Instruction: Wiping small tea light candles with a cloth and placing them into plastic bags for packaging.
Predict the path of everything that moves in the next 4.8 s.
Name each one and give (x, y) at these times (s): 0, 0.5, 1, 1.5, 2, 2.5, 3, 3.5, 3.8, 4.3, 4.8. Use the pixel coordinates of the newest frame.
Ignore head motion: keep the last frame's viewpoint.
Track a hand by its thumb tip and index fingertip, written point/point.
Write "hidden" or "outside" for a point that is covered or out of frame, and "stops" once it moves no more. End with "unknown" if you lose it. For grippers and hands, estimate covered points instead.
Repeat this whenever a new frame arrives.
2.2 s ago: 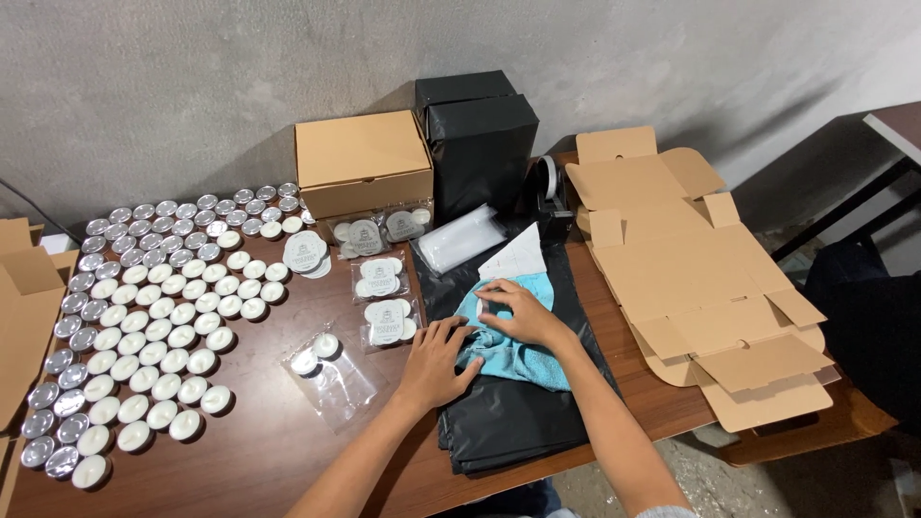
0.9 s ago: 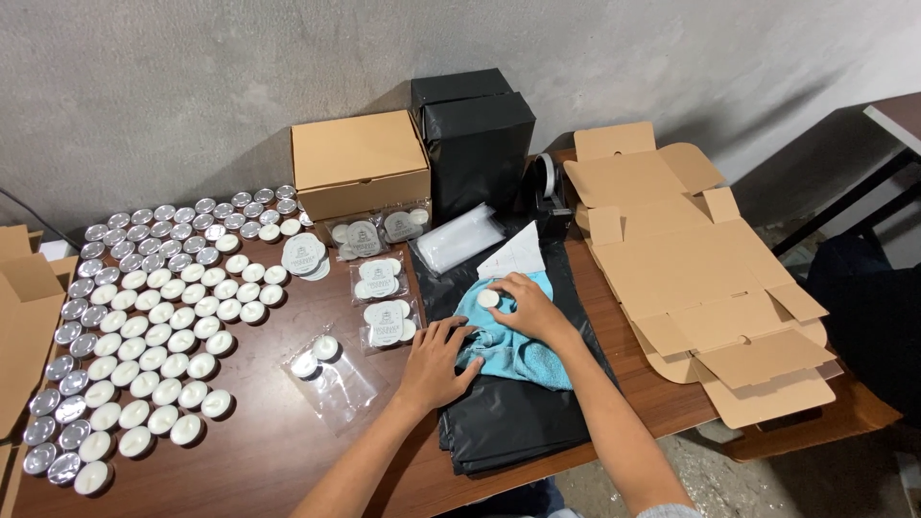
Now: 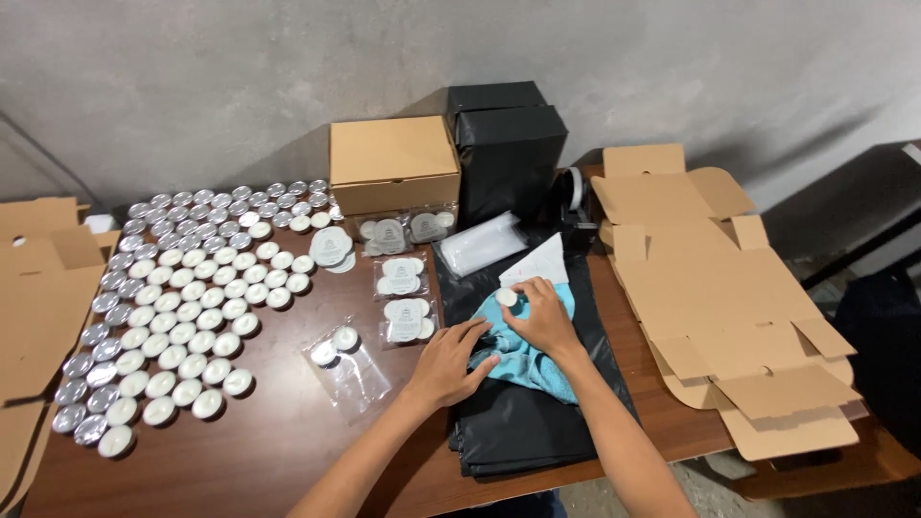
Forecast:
white tea light candle: (507, 296) (439, 347) (379, 401) (379, 401) (373, 409) (369, 396) (352, 352) (355, 372) stops
white tea light candle: (237, 381) (237, 381) (237, 381) (237, 381) (237, 381) (237, 381) (237, 381) (237, 381) (237, 381) (259, 389) (415, 318)
small clear plastic bag: (347, 368) (347, 368) (343, 361) (339, 366) (340, 363) (346, 364) (344, 364) (343, 378) (344, 385) stops
left hand: (495, 358)/(491, 327) (376, 422)/(353, 395) (348, 404)/(345, 396) (334, 408)/(333, 405) (351, 406)/(349, 401) (360, 413)/(356, 399) (357, 414)/(351, 401) (352, 434)/(352, 420) (322, 422)/(317, 403) (269, 397)/(263, 383) (422, 336)/(417, 302)
right hand: (501, 307)/(513, 293) (444, 361)/(438, 338) (386, 418)/(376, 385) (386, 415)/(377, 388) (381, 421)/(370, 396) (372, 407)/(375, 389) (374, 410)/(376, 396) (373, 415)/(360, 376) (374, 422)/(362, 371) (416, 349)/(415, 324) (543, 301)/(543, 289)

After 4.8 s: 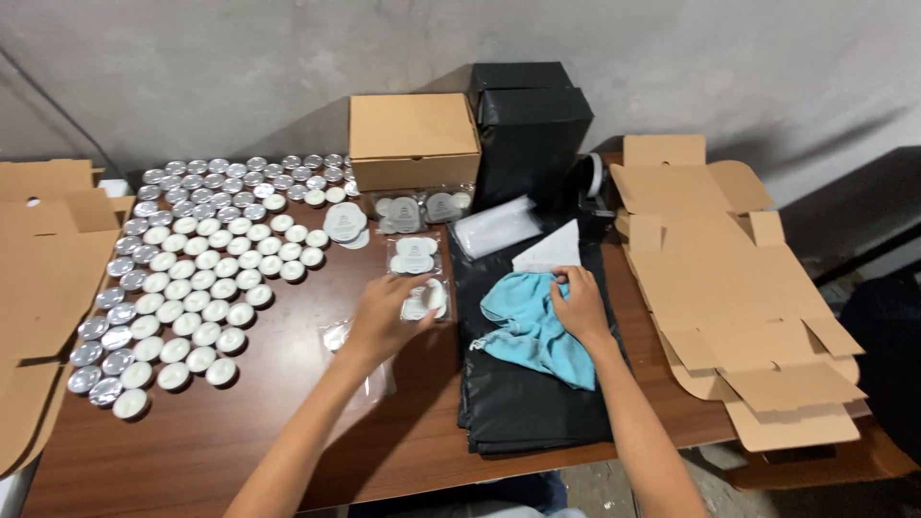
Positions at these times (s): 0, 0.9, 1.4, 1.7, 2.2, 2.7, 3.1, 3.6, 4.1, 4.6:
white tea light candle: (427, 295) (516, 284) (517, 283) (519, 281) (519, 288) (520, 290) (516, 286) (517, 284) (527, 280) (516, 293)
left hand: (433, 313)/(430, 279) (505, 344)/(499, 313) stops
right hand: (553, 286)/(554, 274) (508, 293)/(514, 280) (509, 291)/(518, 279) (510, 292)/(515, 274) (512, 299)/(515, 283) (513, 298)/(514, 292) (513, 297)/(507, 287) (510, 294)/(515, 279) (521, 294)/(521, 274) (515, 292)/(508, 281)

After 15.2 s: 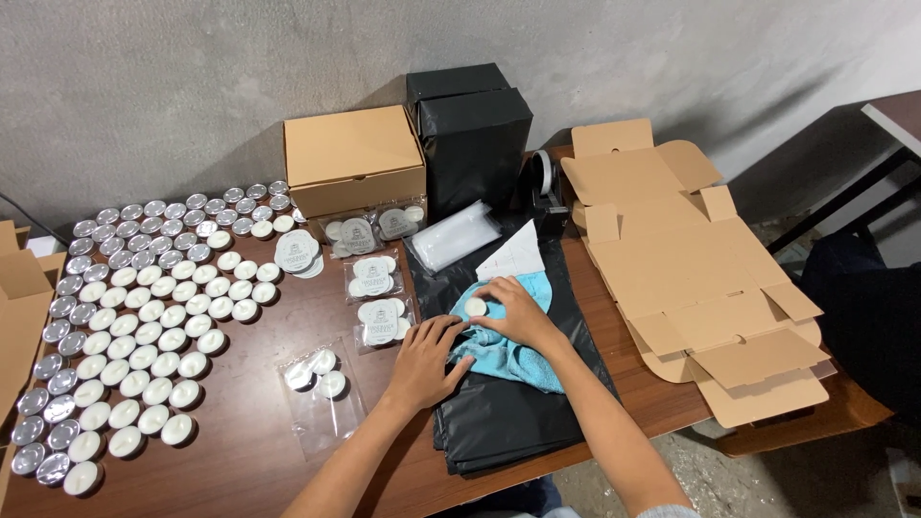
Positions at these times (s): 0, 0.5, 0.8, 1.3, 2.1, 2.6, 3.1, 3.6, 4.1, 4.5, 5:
white tea light candle: (475, 307) (483, 295) (475, 308) (480, 300) (480, 303) (481, 305) (482, 306) (493, 296) (482, 297) (473, 294) (344, 449)
left hand: (471, 357)/(465, 328) (470, 356)/(467, 326) (469, 355)/(466, 327) (470, 356)/(467, 327) (470, 356)/(466, 327) (470, 355)/(467, 326) (470, 356)/(468, 326) (471, 355)/(467, 327) (472, 355)/(467, 326) (367, 414)/(353, 379) (315, 438)/(310, 437)
right hand: (469, 323)/(473, 296) (480, 307)/(481, 286) (472, 319)/(473, 300) (475, 311)/(476, 291) (477, 314)/(473, 291) (486, 319)/(474, 292) (477, 321)/(474, 295) (489, 309)/(493, 284) (477, 310)/(481, 288) (468, 310)/(467, 283) (346, 464)/(334, 446)

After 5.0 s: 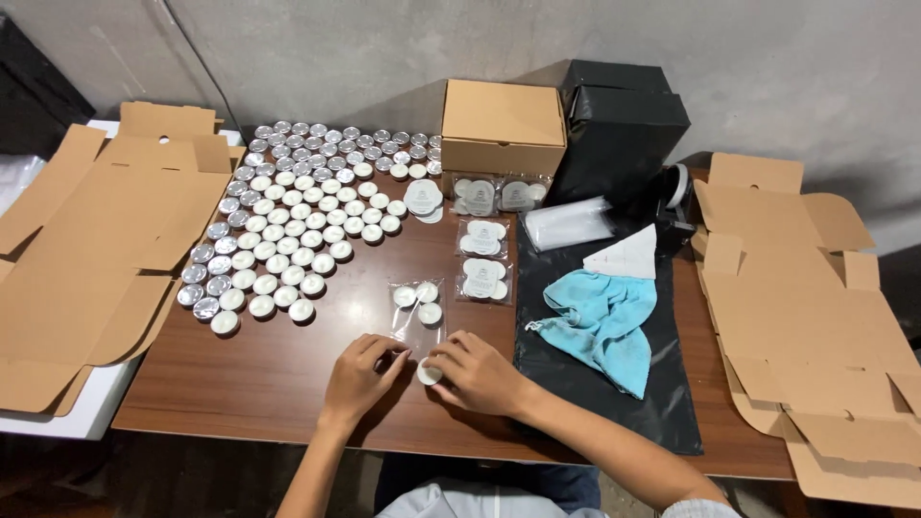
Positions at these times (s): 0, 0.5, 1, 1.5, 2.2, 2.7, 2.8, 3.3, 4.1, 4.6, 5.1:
white tea light candle: (429, 371) (423, 341) (404, 317) stops
round grey paper label: (423, 197) (423, 197) (423, 197) (423, 197) (422, 198) (418, 194) (423, 196) (438, 375) (414, 311) stops
left hand: (406, 354)/(404, 351) (407, 356)/(409, 347) (405, 356)/(400, 339) (407, 363)/(410, 355) (424, 371)/(403, 338) (411, 365)/(406, 353) (411, 364)/(407, 355) (411, 355)/(407, 347) stops
right hand: (431, 382)/(426, 363) (432, 356)/(431, 348) (430, 358)/(438, 352) (418, 351)/(409, 312) (420, 222)/(429, 212) (438, 195)/(442, 194) (446, 206)/(447, 203) (454, 393)/(456, 381) (429, 338)/(425, 334) (420, 341)/(433, 348) (417, 345)/(413, 314)

